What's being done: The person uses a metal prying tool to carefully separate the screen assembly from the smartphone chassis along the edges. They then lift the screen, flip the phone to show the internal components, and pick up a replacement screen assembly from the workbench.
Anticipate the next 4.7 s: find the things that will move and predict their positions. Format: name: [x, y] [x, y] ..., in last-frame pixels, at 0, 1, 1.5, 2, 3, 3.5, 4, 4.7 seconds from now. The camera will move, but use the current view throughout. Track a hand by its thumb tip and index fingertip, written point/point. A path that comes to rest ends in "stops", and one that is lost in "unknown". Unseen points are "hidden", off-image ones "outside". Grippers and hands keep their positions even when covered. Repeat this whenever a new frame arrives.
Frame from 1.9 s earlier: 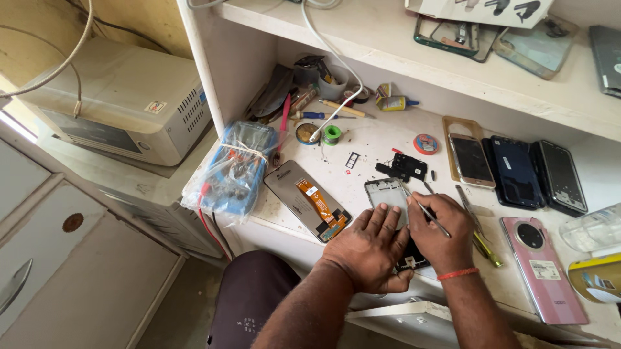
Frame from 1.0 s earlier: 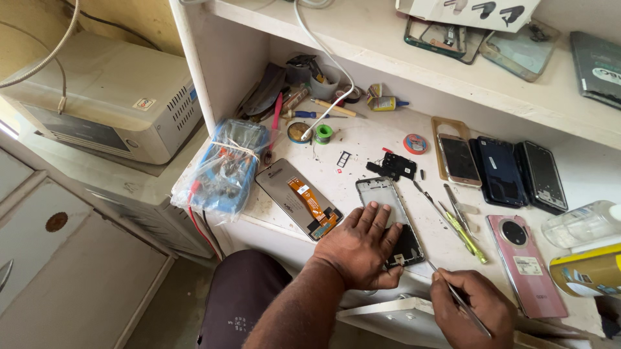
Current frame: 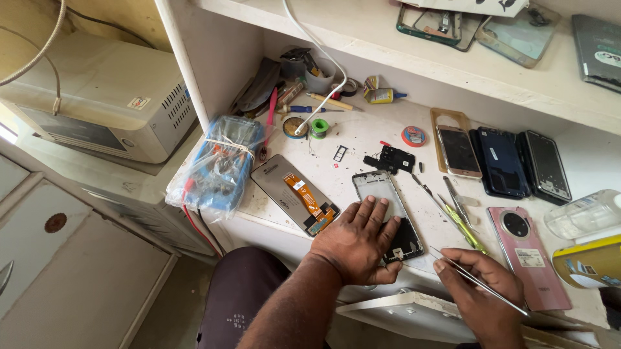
slim metal prying tool: [479, 282] [484, 281] [485, 280] [492, 260] [473, 232] [467, 231] [463, 229] [458, 233]
right hand: [441, 268]/[444, 254] [441, 266]/[440, 261] [442, 263]/[443, 260] [445, 257]/[447, 248] [440, 242]/[440, 245] [436, 242]/[435, 246] [434, 241]/[435, 245] [432, 240]/[431, 241]

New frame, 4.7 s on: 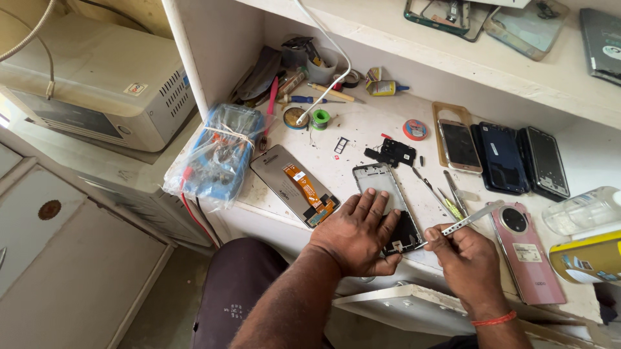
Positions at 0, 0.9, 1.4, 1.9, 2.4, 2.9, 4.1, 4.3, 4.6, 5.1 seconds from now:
slim metal prying tool: [456, 227] [457, 226] [469, 224] [497, 230] [415, 198] [449, 193] [473, 220] [522, 176] [496, 189] [462, 181]
opened smartphone chassis: [387, 209] [387, 209] [386, 209] [386, 209] [378, 210] [405, 182] [412, 183] [428, 194] [423, 226] [410, 224]
left hand: [398, 257]/[393, 208] [398, 257]/[392, 208] [398, 257]/[391, 207] [396, 266]/[394, 202] [395, 256]/[377, 188] [401, 257]/[380, 190] [401, 259]/[377, 227] [402, 259]/[377, 228] [402, 263]/[389, 222] [400, 256]/[381, 220]
right hand: [430, 234]/[429, 234] [426, 235]/[426, 237] [437, 234]/[442, 234] [471, 246]/[450, 246] [389, 227]/[409, 229] [417, 201]/[436, 204] [436, 207]/[463, 226] [457, 200]/[493, 212] [450, 220]/[482, 222] [432, 215]/[469, 216]

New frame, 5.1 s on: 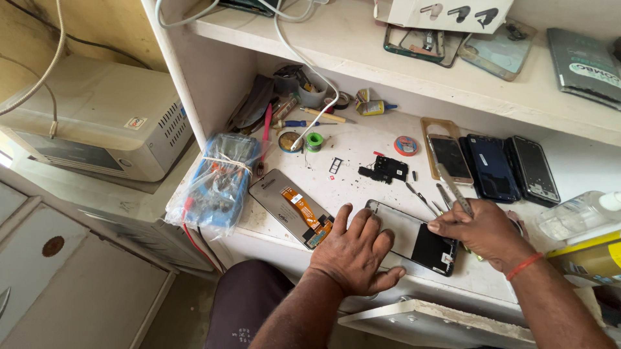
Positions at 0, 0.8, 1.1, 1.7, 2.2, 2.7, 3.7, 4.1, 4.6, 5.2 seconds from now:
slim metal prying tool: [456, 192] [457, 257] [454, 238] [492, 196] [495, 293] [487, 302] outside [467, 311] [459, 310] [446, 327]
opened smartphone chassis: [409, 238] [399, 236] [398, 236] [398, 232] [393, 227] stops
left hand: [401, 271]/[380, 236] [396, 258]/[379, 221] [403, 269]/[379, 218] [393, 276]/[390, 240] [405, 289]/[393, 236] [402, 282]/[395, 229] stops
right hand: [430, 227]/[467, 226] [430, 270]/[453, 258] [439, 249]/[455, 236] [480, 200]/[452, 211] [460, 272]/[458, 262] [454, 282]/[458, 277] [476, 345]/[473, 346] [443, 291]/[452, 279] [436, 287]/[443, 278] [418, 310]/[423, 295]

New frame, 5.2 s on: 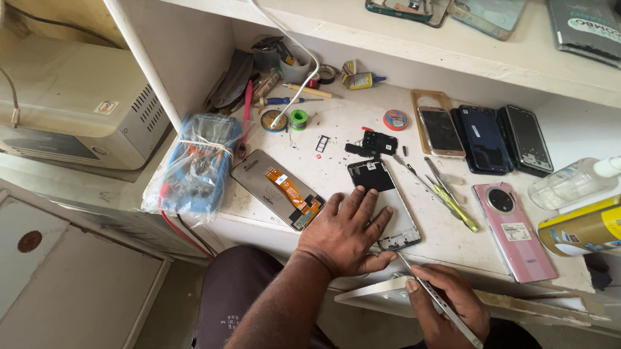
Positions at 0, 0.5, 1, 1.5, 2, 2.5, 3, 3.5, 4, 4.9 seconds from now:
slim metal prying tool: [439, 301] [441, 302] [449, 296] [453, 296] [451, 300] [472, 289] [479, 276] [470, 277] [463, 282] [457, 283]
right hand: [411, 285]/[416, 270] [419, 292]/[421, 274] [425, 285]/[424, 266] [434, 284]/[432, 271] [431, 286]/[428, 276] [452, 267]/[444, 258] [457, 257]/[455, 251] [444, 257]/[446, 252] [441, 255]/[449, 253] [435, 257]/[444, 256]

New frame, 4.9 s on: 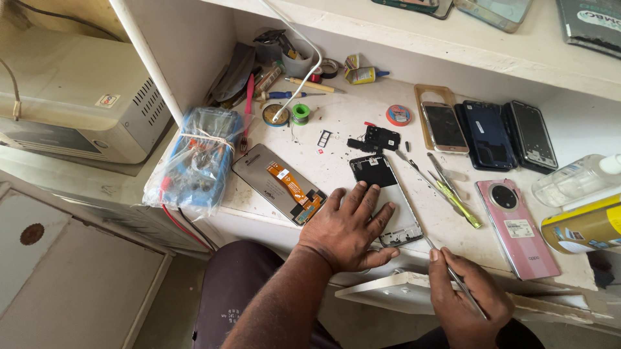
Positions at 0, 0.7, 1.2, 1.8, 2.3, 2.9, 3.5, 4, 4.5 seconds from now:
slim metal prying tool: [458, 279] [453, 283] [450, 274] [435, 236] [425, 208] [418, 193] [417, 188] [444, 237] [452, 265]
right hand: [437, 253]/[446, 252] [432, 256]/[443, 255] [429, 246]/[439, 245] [417, 219]/[426, 218] [405, 193]/[412, 191] [399, 181]/[405, 179] [397, 177]/[403, 172] [418, 217]/[425, 215] [429, 243]/[438, 243]

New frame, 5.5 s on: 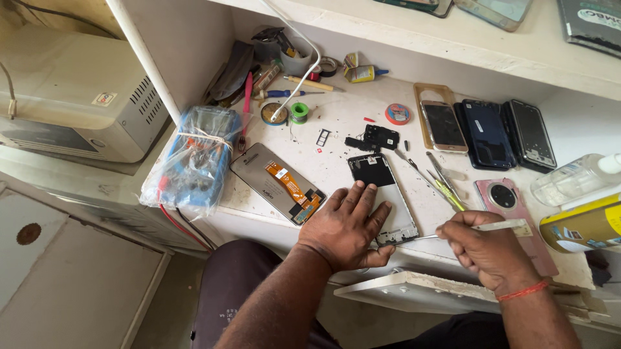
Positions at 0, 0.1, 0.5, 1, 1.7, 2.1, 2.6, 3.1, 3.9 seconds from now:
slim metal prying tool: [472, 230] [471, 230] [468, 230] [462, 227] [448, 232] [454, 234] [445, 251] [435, 269] [433, 272]
right hand: [442, 230]/[444, 237] [440, 230]/[442, 237] [436, 230]/[441, 236] [431, 227]/[435, 233] [420, 233]/[422, 239] [421, 234]/[424, 241] [413, 244]/[415, 252] [409, 256]/[405, 259] [404, 257]/[401, 259]

